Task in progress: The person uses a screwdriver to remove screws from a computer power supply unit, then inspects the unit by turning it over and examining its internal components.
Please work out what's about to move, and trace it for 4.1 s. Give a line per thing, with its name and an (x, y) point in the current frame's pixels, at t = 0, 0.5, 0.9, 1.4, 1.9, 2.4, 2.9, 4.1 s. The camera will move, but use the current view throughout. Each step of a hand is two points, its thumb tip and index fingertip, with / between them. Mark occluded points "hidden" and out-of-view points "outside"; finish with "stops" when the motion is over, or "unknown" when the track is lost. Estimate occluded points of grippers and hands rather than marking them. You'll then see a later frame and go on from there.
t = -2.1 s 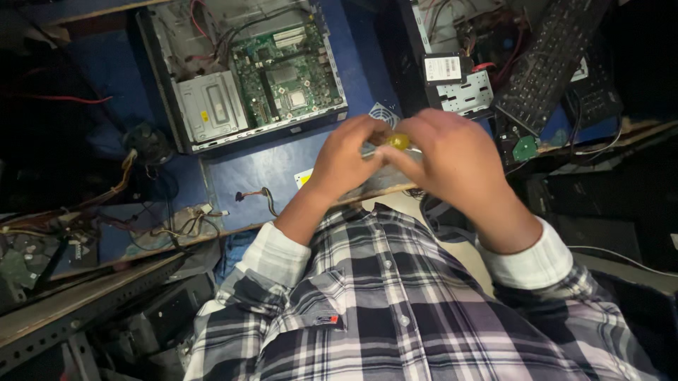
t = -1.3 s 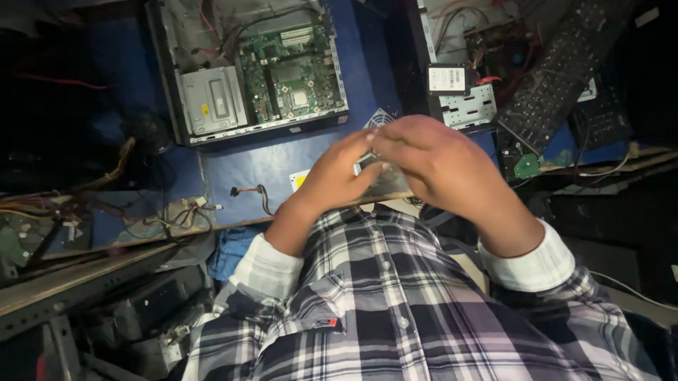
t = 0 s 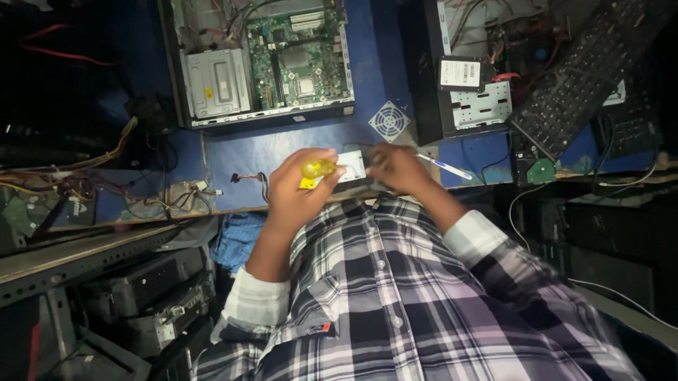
yellow-handled screwdriver: (322, 167) (310, 168) (328, 157) (344, 156) (355, 155) (358, 150) (371, 156) (388, 158)
left hand: (341, 171)/(329, 153) (325, 169)/(311, 155) (342, 158)/(329, 144) (358, 160)/(351, 143) (370, 157)/(364, 139) (372, 156)/(366, 135) (380, 162)/(371, 148) (384, 167)/(379, 156)
right hand: (369, 174)/(373, 155) (363, 183)/(357, 145) (360, 170)/(355, 145) (369, 155)/(357, 148) (365, 162)/(358, 150) (368, 161)/(361, 152) (370, 164)/(364, 152) (373, 166)/(359, 147)

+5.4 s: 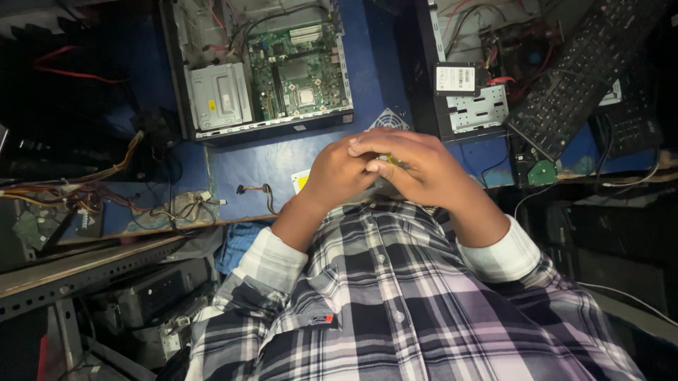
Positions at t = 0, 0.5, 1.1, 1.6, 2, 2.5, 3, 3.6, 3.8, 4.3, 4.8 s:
yellow-handled screwdriver: (389, 159) (388, 161) (389, 159) (388, 160) (385, 172) (404, 194) (399, 202) (419, 187) (418, 189) (412, 189) (412, 192)
left hand: (382, 166)/(380, 153) (383, 167)/(381, 153) (382, 166)/(379, 151) (383, 166)/(380, 149) (357, 176)/(358, 156) (355, 169)/(350, 158) (356, 167)/(349, 159) (355, 171)/(352, 162) (354, 172)/(355, 164) (358, 166)/(353, 158) (352, 158)/(355, 152)
right hand: (370, 166)/(356, 148) (371, 168)/(356, 151) (369, 168)/(357, 151) (369, 167)/(355, 152) (384, 175)/(369, 178) (405, 212)/(401, 194) (400, 224)/(395, 204) (427, 210)/(421, 189) (422, 209)/(416, 188) (416, 208)/(412, 191) (416, 210)/(413, 193)

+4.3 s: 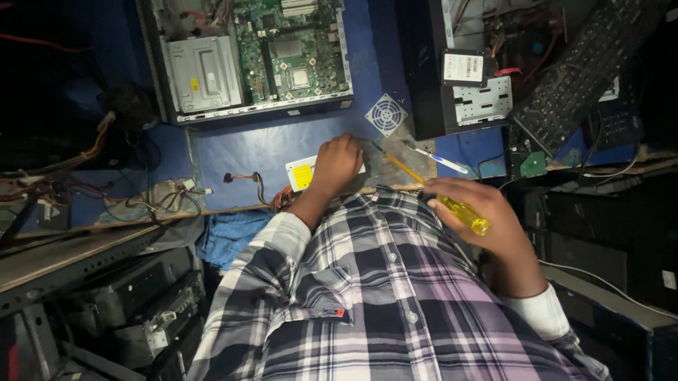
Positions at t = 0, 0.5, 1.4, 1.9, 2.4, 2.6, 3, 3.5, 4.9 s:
yellow-handled screwdriver: (428, 185) (428, 189) (420, 195) (408, 196) (391, 164) (384, 156) (394, 149) (406, 151) (269, 233)
left hand: (359, 154)/(354, 145) (354, 145)/(357, 139) (350, 150)/(353, 140) (364, 160)/(363, 149) (362, 154)/(361, 146) (357, 139)/(359, 120) (412, 168)/(411, 136) (430, 166)/(432, 137) (347, 185)/(334, 146)
right hand: (432, 205)/(428, 187) (431, 208)/(429, 189) (422, 215)/(418, 196) (418, 221)/(409, 201) (387, 178)/(385, 156) (395, 167)/(377, 143) (404, 156)/(386, 134) (409, 161)/(405, 146) (367, 178)/(358, 138)

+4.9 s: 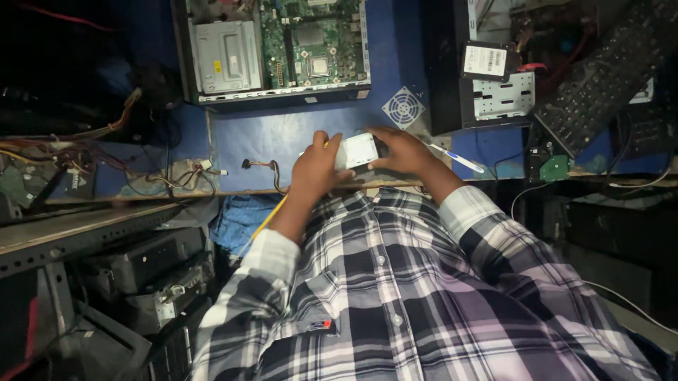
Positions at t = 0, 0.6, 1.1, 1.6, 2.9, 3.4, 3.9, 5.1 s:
yellow-handled screwdriver: (271, 216) (284, 202) (288, 203) (288, 202) hidden (334, 139) (413, 160) (405, 196)
silver power supply unit with yellow sticker: (340, 158) (339, 155) (338, 155) (338, 157) (339, 156) (329, 139) stops
left hand: (351, 175)/(341, 135) (352, 171)/(341, 142) (353, 171)/(340, 144) (351, 171)/(340, 143) (353, 172)/(341, 145) (403, 174)/(410, 171) (399, 200)/(415, 192) (346, 132)/(346, 124)
right hand: (373, 170)/(366, 129) (371, 169)/(368, 133) (371, 143)/(373, 135) (371, 141)/(374, 137) (369, 140)/(370, 134) (388, 121)/(376, 126) (427, 189)/(424, 196) (413, 208)/(411, 219)

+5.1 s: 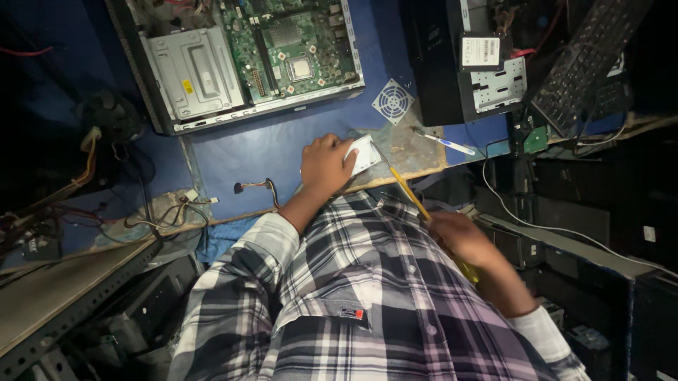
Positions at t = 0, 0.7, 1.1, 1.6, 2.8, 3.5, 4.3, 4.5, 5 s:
yellow-handled screwdriver: (422, 211) (431, 210) (430, 210) (432, 202) (438, 190) (421, 178) (446, 196) (438, 204) (431, 202)
left hand: (355, 153)/(352, 143) (355, 153)/(352, 142) (356, 155)/(352, 144) (357, 154)/(351, 141) (358, 161)/(350, 138) (368, 170)/(353, 145) stops
right hand: (432, 223)/(429, 231) (472, 237)/(448, 225) (458, 233)/(446, 223) (455, 232)/(466, 216) (469, 216)/(470, 197) (497, 226)/(479, 185) (495, 238)/(490, 222) (473, 236)/(467, 224) (467, 241)/(458, 236)

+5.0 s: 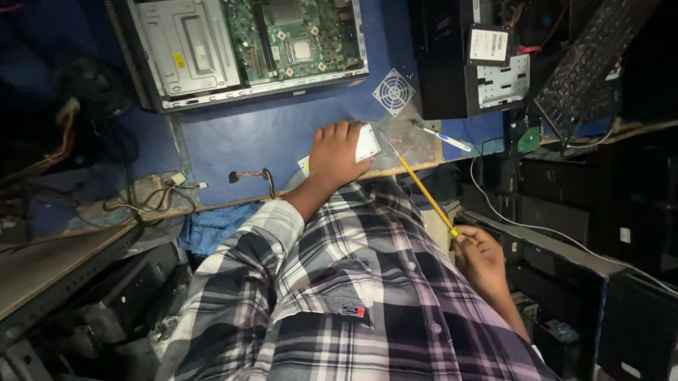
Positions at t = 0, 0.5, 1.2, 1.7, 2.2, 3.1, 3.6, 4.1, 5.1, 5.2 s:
right hand: (462, 237)/(453, 232) (455, 237)/(448, 232) (456, 240)/(449, 234) (461, 239)/(443, 249) (457, 236)/(453, 240) (475, 231)/(458, 230) (463, 228)/(468, 217) (465, 226)/(470, 218) (459, 230)/(470, 227) (464, 229)/(476, 225)

